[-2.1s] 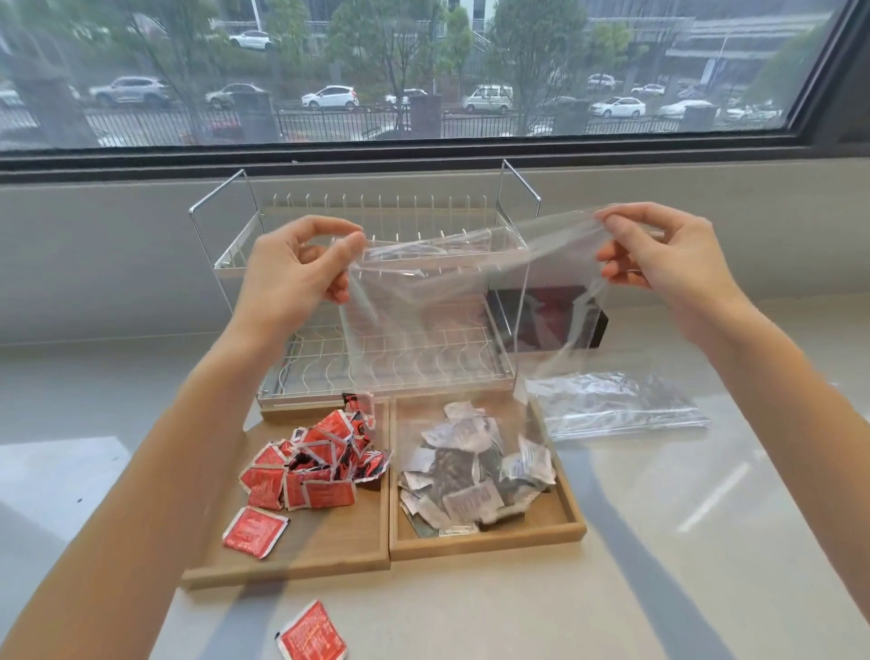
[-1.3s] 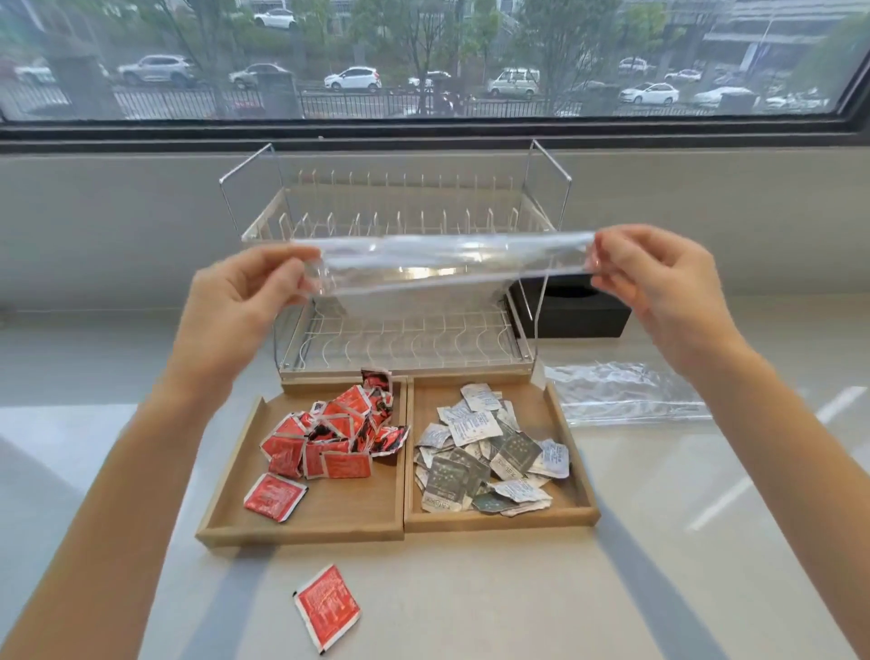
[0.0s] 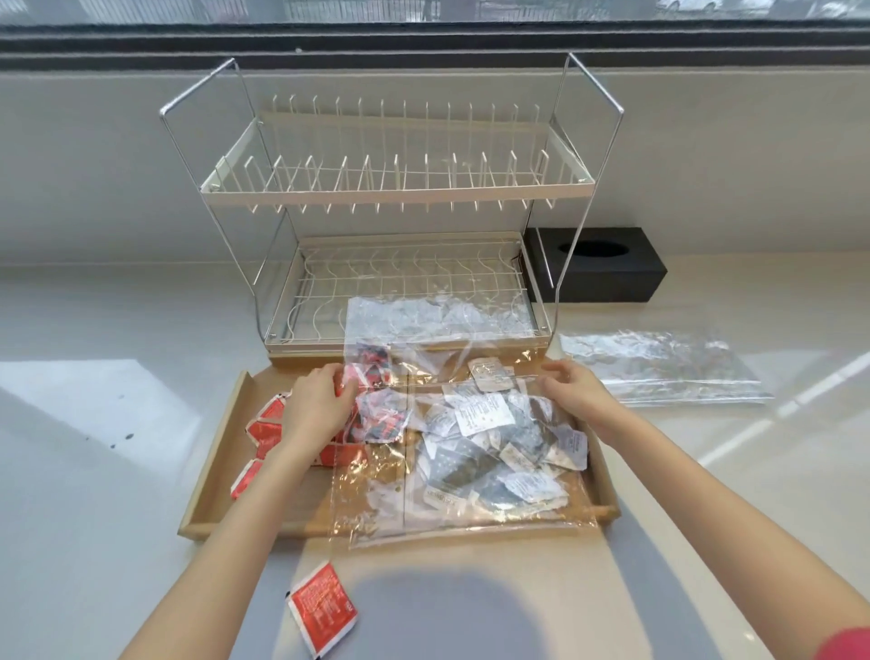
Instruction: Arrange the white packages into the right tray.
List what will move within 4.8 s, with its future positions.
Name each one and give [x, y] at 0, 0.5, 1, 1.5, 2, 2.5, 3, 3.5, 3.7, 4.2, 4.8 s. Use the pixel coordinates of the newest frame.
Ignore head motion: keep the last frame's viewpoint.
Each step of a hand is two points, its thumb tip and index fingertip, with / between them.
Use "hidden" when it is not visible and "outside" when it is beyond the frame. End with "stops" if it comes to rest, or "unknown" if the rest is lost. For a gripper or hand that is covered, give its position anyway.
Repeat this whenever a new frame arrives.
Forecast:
clear plastic bag: [455, 415] [450, 410] [509, 389] [652, 381] [789, 247] [665, 358] [653, 358] [643, 354] [658, 352] [661, 361] [661, 361]
left hand: [353, 375]/[340, 366] [345, 370]/[360, 355] [391, 388]/[406, 366] [554, 329]/[557, 327] [700, 247]/[707, 245] [604, 368]/[596, 355] [677, 378]/[637, 346] [656, 392]/[628, 360] [659, 387]/[624, 349] [592, 433]/[538, 382] [365, 580]/[332, 525]
right hand: [539, 379]/[541, 365] [547, 375]/[544, 350] [644, 376]/[638, 361] [839, 343]/[834, 350] outside [775, 374]/[761, 361] [715, 364]/[699, 334] [694, 382]/[681, 352] [702, 383]/[686, 343] [615, 433]/[605, 378] [416, 575]/[397, 519]

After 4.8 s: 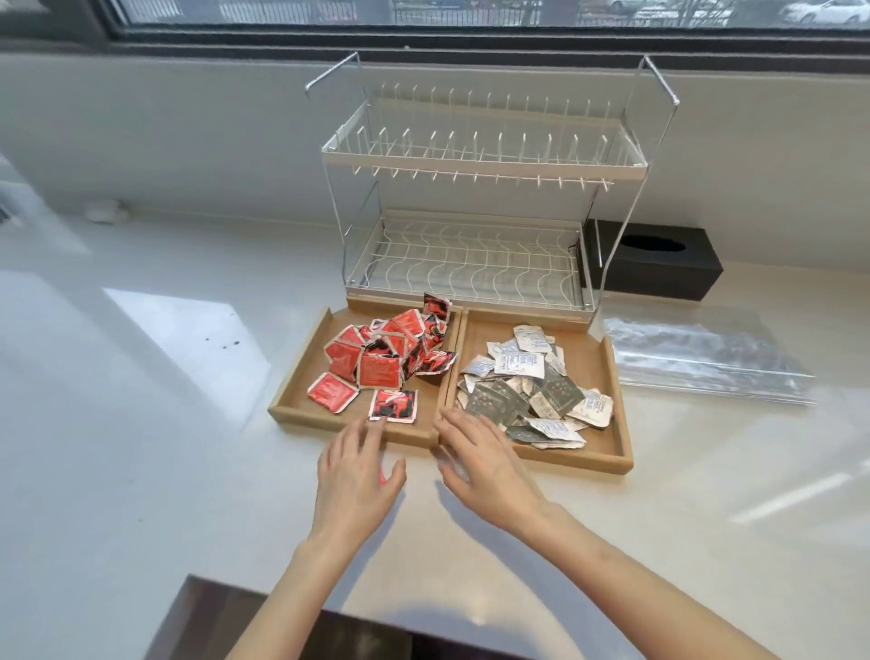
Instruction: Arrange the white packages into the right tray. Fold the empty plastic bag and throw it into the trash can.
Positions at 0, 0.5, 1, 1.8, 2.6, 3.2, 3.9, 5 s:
red sachet: [383, 478] [364, 487] [367, 491] [399, 387] [407, 394] [409, 397] stops
left hand: [404, 458]/[382, 422] [364, 487]/[356, 452] [369, 484]/[361, 475] [385, 367]/[390, 368] [411, 387]/[404, 339] [458, 363]/[446, 311] [661, 386]/[653, 331] [675, 432]/[687, 415]
right hand: [443, 468]/[434, 425] [379, 520]/[366, 493] [378, 493]/[369, 480] [416, 381]/[406, 374] [409, 395]/[416, 364] [485, 364]/[483, 321] [720, 401]/[715, 353] [792, 447]/[768, 422]

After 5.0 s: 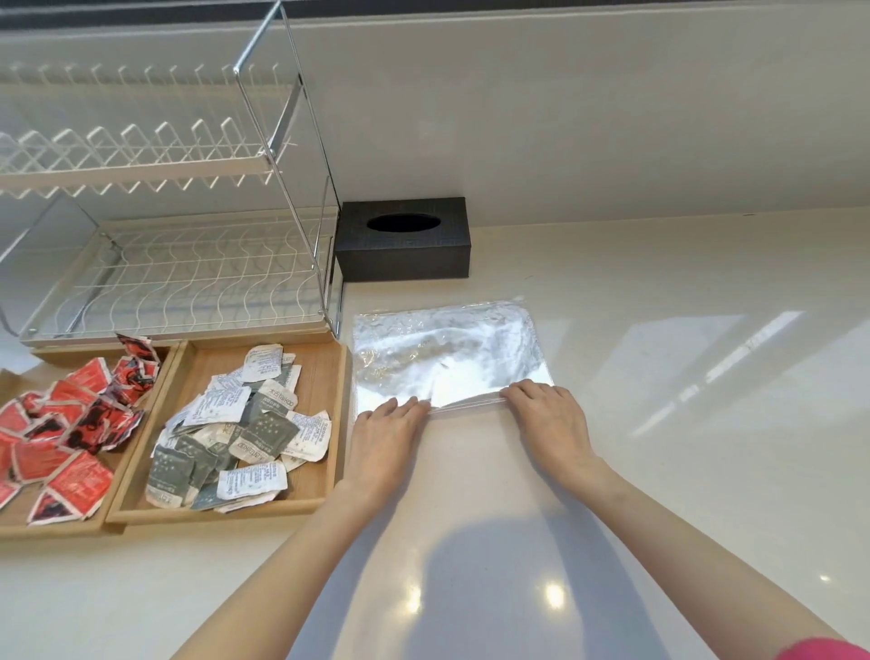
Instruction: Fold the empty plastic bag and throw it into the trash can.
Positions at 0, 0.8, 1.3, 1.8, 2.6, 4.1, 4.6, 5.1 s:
clear plastic bag: [449, 357] [462, 430] [477, 407] [452, 397] [429, 449] outside outside outside
flat clear plastic bag: [449, 359] [462, 432] [477, 410] [452, 402] [429, 450] outside outside outside
left hand: [415, 442]/[424, 422] [417, 499]/[426, 479] [408, 481]/[394, 442] [416, 418]/[410, 409] [374, 441]/[385, 401] outside outside outside
right hand: [530, 431]/[508, 410] [551, 424]/[545, 443] [555, 446]/[560, 423] [513, 473]/[526, 458] [513, 400]/[489, 419] outside outside outside

